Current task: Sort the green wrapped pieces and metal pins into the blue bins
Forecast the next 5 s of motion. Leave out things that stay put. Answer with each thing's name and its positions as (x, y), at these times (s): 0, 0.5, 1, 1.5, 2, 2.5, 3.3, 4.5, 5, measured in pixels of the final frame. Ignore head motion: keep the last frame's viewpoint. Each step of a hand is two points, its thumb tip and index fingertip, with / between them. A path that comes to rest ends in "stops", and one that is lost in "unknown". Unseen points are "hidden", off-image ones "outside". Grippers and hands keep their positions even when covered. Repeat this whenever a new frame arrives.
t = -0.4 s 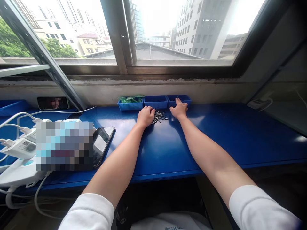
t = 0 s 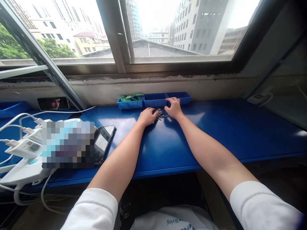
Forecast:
left hand: (158, 111)/(156, 110) (160, 114)/(159, 112) (158, 110)/(158, 104) (158, 108)/(159, 107) (156, 101)/(156, 101) (145, 105)/(145, 104) (164, 119)/(154, 109) (161, 108)/(156, 106) (161, 111)/(161, 109)
right hand: (166, 107)/(165, 101) (160, 112)/(158, 112) (159, 108)/(158, 110) (159, 102)/(160, 111) (161, 102)/(156, 102) (162, 103)/(161, 99) (165, 110)/(163, 110) (168, 104)/(165, 101) (162, 105)/(160, 102)

